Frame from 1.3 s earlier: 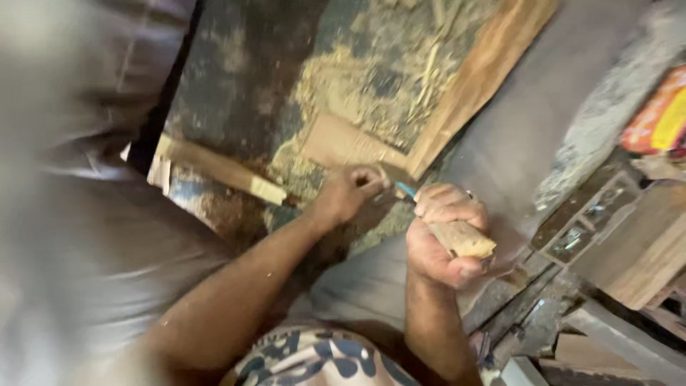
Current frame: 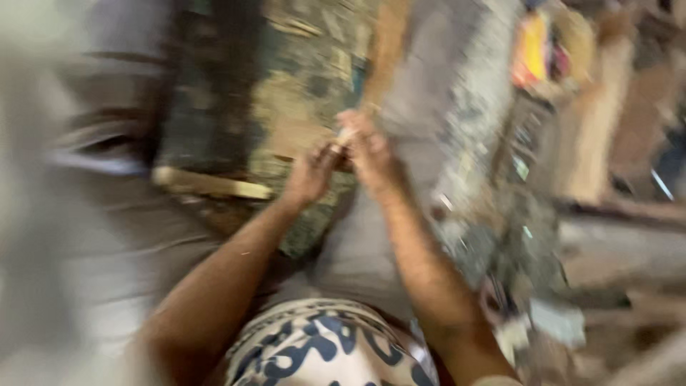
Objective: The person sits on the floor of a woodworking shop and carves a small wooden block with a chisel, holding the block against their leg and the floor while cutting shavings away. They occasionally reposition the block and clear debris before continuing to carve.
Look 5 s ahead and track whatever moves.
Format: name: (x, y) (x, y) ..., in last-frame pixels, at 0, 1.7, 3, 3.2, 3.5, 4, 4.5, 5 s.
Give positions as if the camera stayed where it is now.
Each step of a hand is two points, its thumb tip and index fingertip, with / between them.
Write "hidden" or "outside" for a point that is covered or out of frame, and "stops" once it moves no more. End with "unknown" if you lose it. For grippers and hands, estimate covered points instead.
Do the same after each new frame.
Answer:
wide chisel with blue neck and wooden handle: (352, 118) (355, 73) (374, 116) (372, 127) (373, 125) (392, 133) (400, 164) (372, 167)
small wooden peg: hidden (349, 29) (292, 122) (303, 126) (301, 126) (311, 141) (331, 166) (330, 166)
left hand: (338, 147)/(348, 145) (356, 9)/(356, 3) (294, 130)/(294, 108) (308, 137)/(304, 115) (307, 133)/(304, 111) (304, 139)/(310, 132) (331, 171)/(327, 168) (330, 175)/(328, 187)
right hand: (360, 129)/(352, 116) (347, 79)/(365, 63) (357, 116)/(379, 101) (373, 114)/(384, 101) (394, 118)/(398, 98) (472, 133)/(435, 113) (478, 187)/(435, 168) (424, 200)/(397, 187)

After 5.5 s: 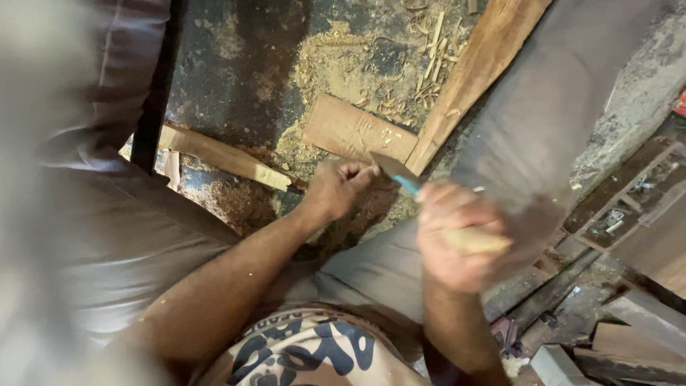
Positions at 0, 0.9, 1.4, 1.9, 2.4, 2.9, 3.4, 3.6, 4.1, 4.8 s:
wide chisel with blue neck and wooden handle: (429, 200) (426, 232) (402, 204) (425, 241) (404, 199) (413, 230) (446, 190) (460, 187) (448, 201) (436, 233)
left hand: (373, 175)/(371, 179) (376, 177)/(368, 185) (375, 175)/(368, 179) (376, 177)/(372, 180) (375, 177)/(366, 184) (376, 174)/(368, 183) (372, 175)/(375, 164) (377, 178)/(384, 165) (380, 168)/(373, 162) (378, 174)/(375, 181)
right hand: (498, 279)/(457, 235) (476, 355)/(447, 283) (431, 302)/(414, 248) (476, 350)/(447, 276) (447, 282)/(417, 237) (460, 347)/(426, 265) (513, 251)/(461, 205) (540, 225)/(474, 188) (539, 292)/(480, 233) (498, 370)/(454, 278)

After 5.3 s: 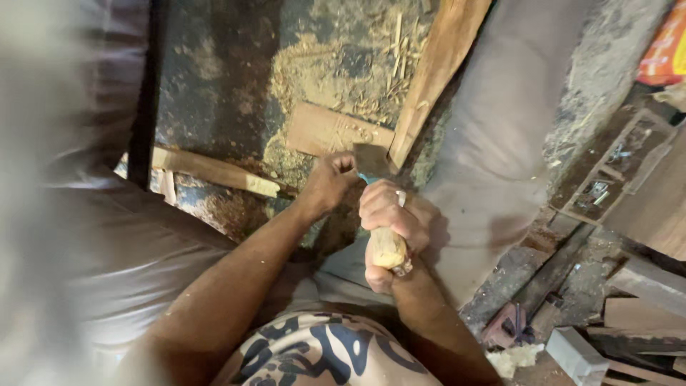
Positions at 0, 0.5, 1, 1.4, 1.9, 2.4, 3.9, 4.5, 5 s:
wide chisel with blue neck and wooden handle: (376, 196) (419, 220) (408, 214) (379, 187) (424, 225) (404, 217) (450, 177) (432, 219) (438, 218)
small wooden peg: (357, 163) (368, 154) (368, 159) (363, 164) (370, 158) (367, 161) (369, 163) (374, 155) (373, 159)
left hand: (363, 171)/(362, 177) (371, 170)/(369, 176) (367, 174)/(364, 181) (370, 173)/(367, 175) (373, 172)/(370, 178) (367, 174)/(363, 181) (369, 176)/(365, 159) (377, 172)/(371, 179) (372, 175)/(370, 183)
right hand: (408, 274)/(391, 222) (495, 317)/(448, 249) (471, 322)/(429, 249) (444, 259)/(414, 214) (492, 328)/(446, 252) (450, 329)/(416, 250) (536, 238)/(488, 196) (491, 344)/(453, 259) (503, 332)/(451, 252)

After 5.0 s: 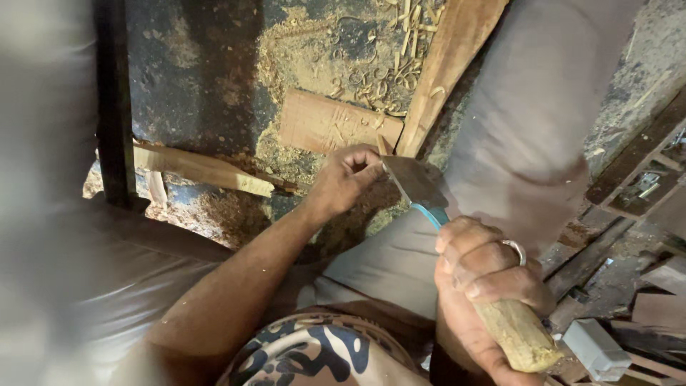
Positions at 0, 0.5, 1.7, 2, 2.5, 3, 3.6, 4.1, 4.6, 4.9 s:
wide chisel with blue neck and wooden handle: (452, 236) (414, 187) (431, 183) (456, 231) (404, 199) (496, 189) (460, 185) (495, 182) (428, 229) (415, 219)
small wooden peg: (383, 148) (385, 151) (390, 153) (393, 145) (385, 154) (393, 144) (372, 138) (366, 133) (370, 143) (367, 145)
left hand: (381, 166)/(380, 175) (385, 165)/(383, 172) (389, 165)/(386, 170) (394, 161)/(389, 168) (386, 163)/(382, 171) (391, 160)/(395, 143) (373, 146)/(378, 126) (368, 154)/(374, 137) (370, 159)/(367, 163) (370, 163)/(370, 169)
right hand: outside/(466, 279) (488, 275)/(457, 216) (502, 305)/(452, 227) (534, 364)/(476, 257) (461, 324)/(432, 234) (560, 286)/(518, 201) (555, 231)/(492, 174) (549, 251)/(515, 179) (518, 360)/(459, 260) (494, 354)/(440, 258)

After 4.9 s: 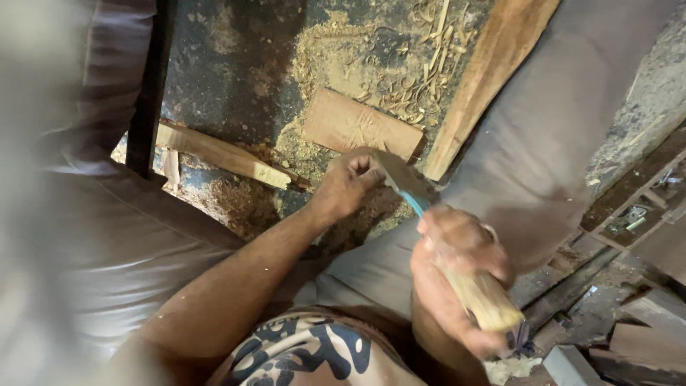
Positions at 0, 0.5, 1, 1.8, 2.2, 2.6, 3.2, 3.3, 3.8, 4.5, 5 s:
wide chisel with blue neck and wooden handle: (435, 222) (441, 164) (447, 233) (395, 188) (436, 226) (397, 188) (444, 186) (435, 198) (436, 230) (424, 229) (441, 237)
right hand: (504, 354)/(457, 260) (531, 229)/(466, 187) (534, 356)/(477, 257) (456, 293)/(426, 219) (507, 340)/(457, 246) (460, 274)/(428, 204) (519, 246)/(484, 207) (501, 255)/(474, 233) (477, 340)/(459, 291) (464, 325)/(442, 272) (519, 357)/(481, 290)

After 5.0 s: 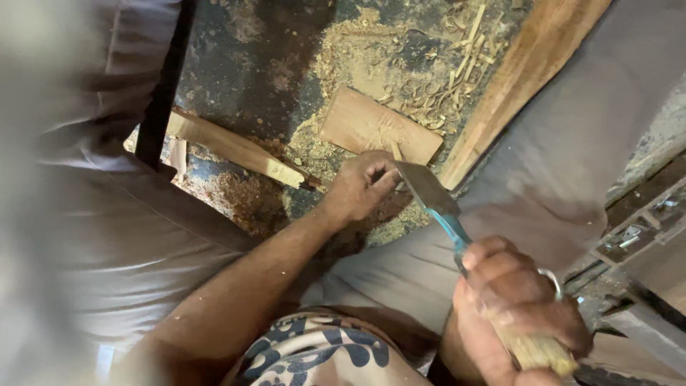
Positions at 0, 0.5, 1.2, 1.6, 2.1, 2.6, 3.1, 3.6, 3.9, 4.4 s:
wide chisel with blue neck and wooden handle: (466, 254) (432, 210) (477, 182) (492, 183) (476, 238) (457, 222) (471, 154) (482, 213) (432, 219) (518, 255)
small wooden peg: (396, 153) (392, 164) (393, 145) (392, 152) (401, 145) (401, 150) (410, 143) (422, 107) (438, 132) (416, 144)
left hand: (396, 173)/(392, 175) (393, 170)/(389, 171) (396, 172)/(404, 162) (392, 164)/(388, 149) (402, 162)/(398, 169) (399, 165)/(396, 173) (403, 148)/(404, 138) (418, 130)/(419, 88) (431, 145)/(445, 121) (409, 153)/(413, 139)
right hand: (545, 382)/(505, 311) (454, 305)/(441, 256) (571, 226)/(527, 187) (598, 235)/(537, 199) (571, 359)/(512, 271) (514, 354)/(477, 263) (511, 217)/(466, 193) (535, 279)/(504, 222) (501, 274)/(459, 231) (564, 347)/(529, 274)

